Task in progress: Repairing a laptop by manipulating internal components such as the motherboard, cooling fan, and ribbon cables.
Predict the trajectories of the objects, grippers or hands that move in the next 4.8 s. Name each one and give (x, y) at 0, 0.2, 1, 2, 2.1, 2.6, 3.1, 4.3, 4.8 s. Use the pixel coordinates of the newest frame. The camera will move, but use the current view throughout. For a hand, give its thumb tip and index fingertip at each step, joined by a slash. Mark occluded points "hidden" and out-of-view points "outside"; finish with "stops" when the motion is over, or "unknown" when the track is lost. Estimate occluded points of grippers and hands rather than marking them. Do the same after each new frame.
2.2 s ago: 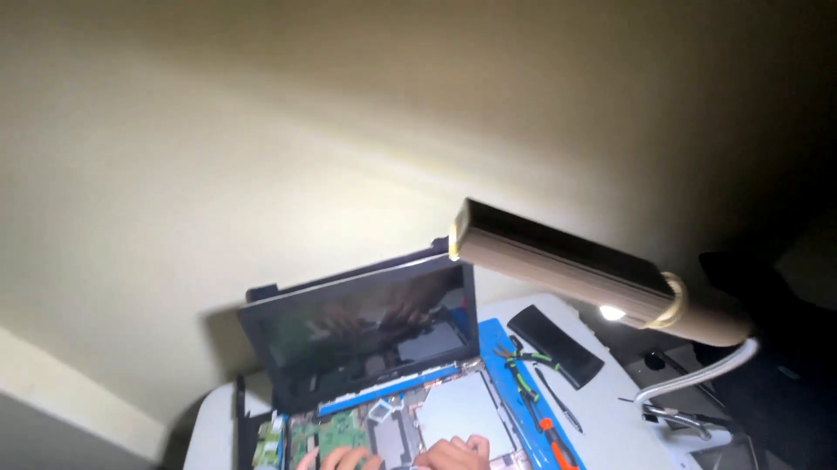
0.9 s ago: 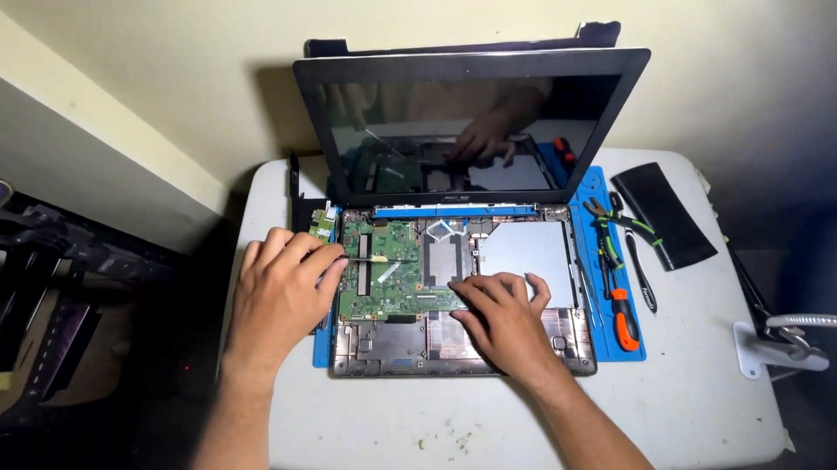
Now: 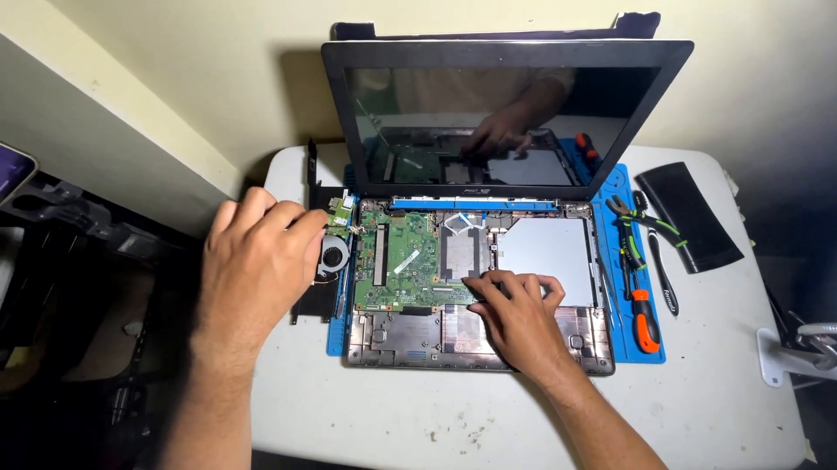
black precision screwdriver with tape on its shaft: (343, 228) (337, 227) (339, 237) (361, 278) (360, 278) (364, 279) (416, 279) (454, 273) (454, 271)
left hand: (315, 231)/(320, 224) (313, 231)/(316, 221) (319, 242)/(318, 230) (336, 280)/(335, 273) (336, 281)/(334, 272) (337, 286)/(336, 276) (382, 294)/(378, 295) (429, 289)/(426, 283) (429, 290)/(425, 284)
right hand: (472, 307)/(467, 282) (473, 307)/(470, 281) (475, 307)/(482, 275) (486, 306)/(487, 280) (486, 307)/(487, 280) (484, 306)/(491, 268) (503, 309)/(518, 261) (613, 271)/(612, 252) (619, 287)/(629, 254)

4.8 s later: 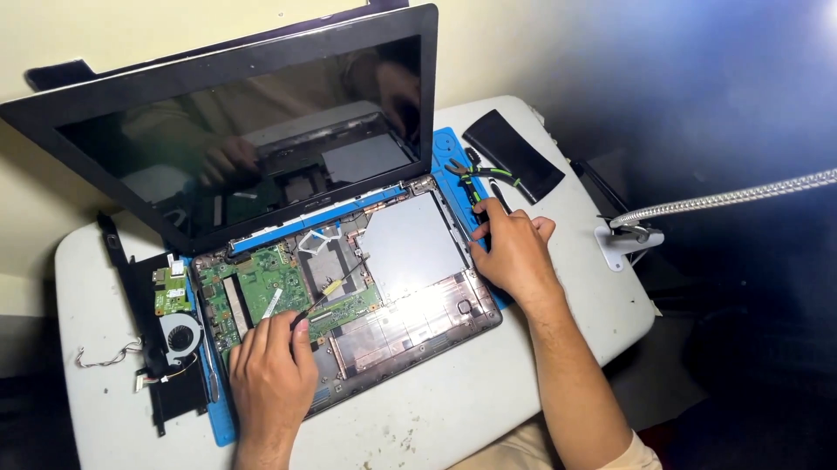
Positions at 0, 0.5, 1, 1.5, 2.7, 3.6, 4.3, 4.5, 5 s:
black precision screwdriver with tape on its shaft: (323, 295) (324, 298) (323, 297) (324, 299) (297, 298) (312, 249) (331, 217) (347, 207) hidden
thin metal tweezers: hidden (465, 177) (455, 182) (447, 186) stops
left hand: (303, 327)/(299, 320) (302, 328)/(300, 320) (300, 328)/(300, 320) (301, 328)/(300, 321) (276, 312)/(265, 310) (287, 251)/(296, 250) (343, 244)/(346, 249) (350, 236)/(353, 243) (344, 215)/(337, 241)
right hand: (478, 245)/(476, 212) (491, 193)/(500, 184) (445, 170)/(454, 152) (458, 229)/(456, 226) (451, 234)/(460, 230) stops

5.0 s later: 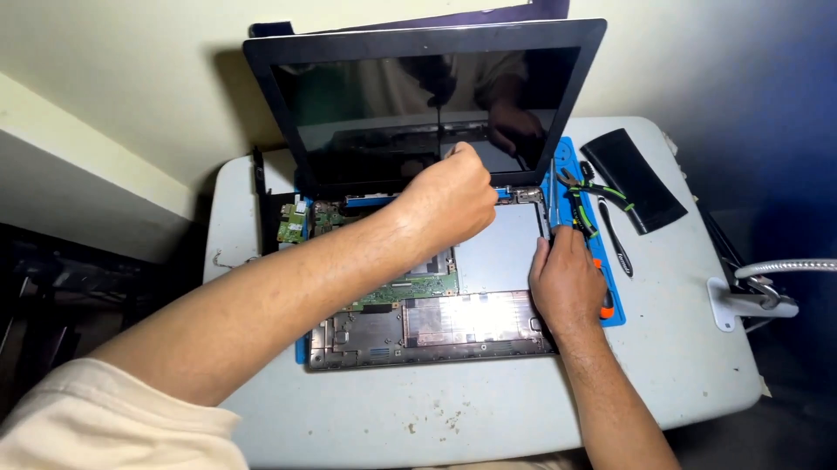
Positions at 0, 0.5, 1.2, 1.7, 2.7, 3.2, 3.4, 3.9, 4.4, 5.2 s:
black precision screwdriver with tape on its shaft: hidden hidden hidden hidden hidden hidden hidden (428, 216) (414, 273) (429, 288)
left hand: (455, 190)/(442, 212) (452, 184)/(442, 202) (451, 181)/(449, 193) (447, 179)/(448, 193) (454, 185)/(449, 197) (447, 186)/(443, 199) (457, 193)/(448, 208) (404, 204)/(392, 199) (387, 273)/(381, 283) (416, 285)/(408, 294)
right hand: (544, 241)/(554, 236) (545, 241)/(554, 236) (543, 241)/(553, 235) (544, 240)/(553, 236) (543, 240)/(553, 236) (544, 240)/(552, 236) (544, 241)/(553, 236) (543, 241)/(557, 231) (471, 271)/(478, 255) (454, 285)/(454, 285)

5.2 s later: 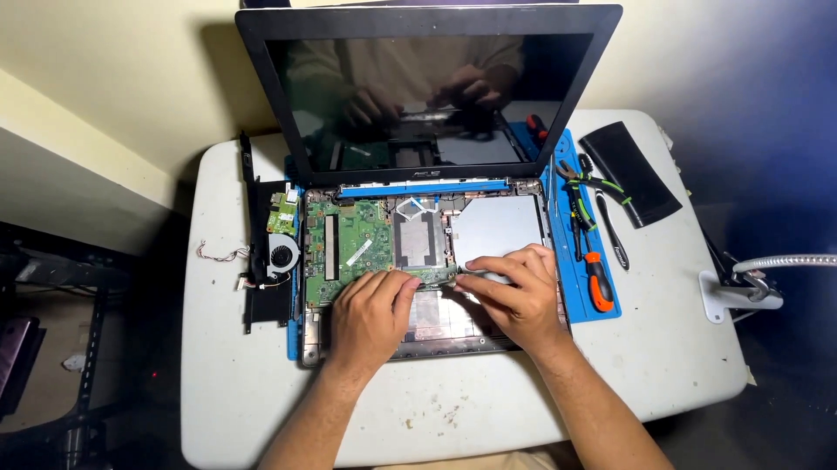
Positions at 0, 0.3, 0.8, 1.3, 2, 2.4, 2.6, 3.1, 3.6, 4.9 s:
black precision screwdriver with tape on its shaft: (432, 283) (433, 278) (411, 241) (438, 208) (440, 206) (449, 211) (452, 210) (458, 212) (462, 240) (458, 231)
left hand: (419, 281)/(410, 290) (415, 280)/(408, 290) (396, 270)/(398, 292) (435, 245)/(443, 235) (439, 241)/(450, 246) (438, 249)/(446, 257) (438, 248)/(444, 261) (445, 244)/(453, 243) (462, 273)/(467, 292) (460, 259)/(474, 276)
right hand: (460, 281)/(460, 281) (457, 279)/(462, 269) (550, 237)/(555, 226) (556, 237)/(553, 222) (555, 237)/(551, 218) (554, 238)/(551, 215) (555, 238)/(551, 214) (555, 237)/(553, 214) (566, 237)/(559, 214) (567, 237)/(567, 225)

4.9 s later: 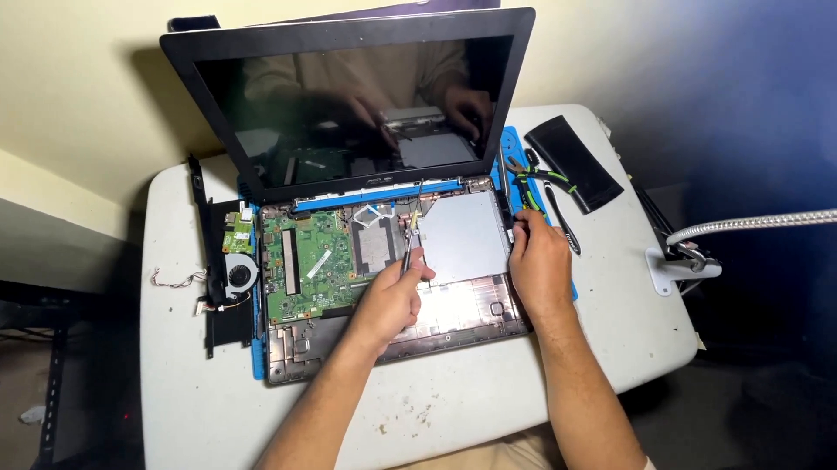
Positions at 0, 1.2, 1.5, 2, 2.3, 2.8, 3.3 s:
black precision screwdriver with tape on its shaft: (412, 234) (554, 39) (555, 25) (537, 1) outside outside (546, 29)
silver optical disc drive: (464, 238) (468, 238) (470, 240) (471, 232) (513, 220) (571, 203) (573, 202)
left hand: (415, 261)/(432, 276) (488, 18)/(502, 12) (485, 10)/(495, 24) outside outside outside (498, 11)/(506, 16)
right hand: (519, 229)/(518, 218) (518, 228)/(519, 214) (518, 228)/(520, 214) (524, 217)/(517, 220) (572, 207)/(561, 201) (632, 195)/(624, 200) (635, 207)/(619, 201)

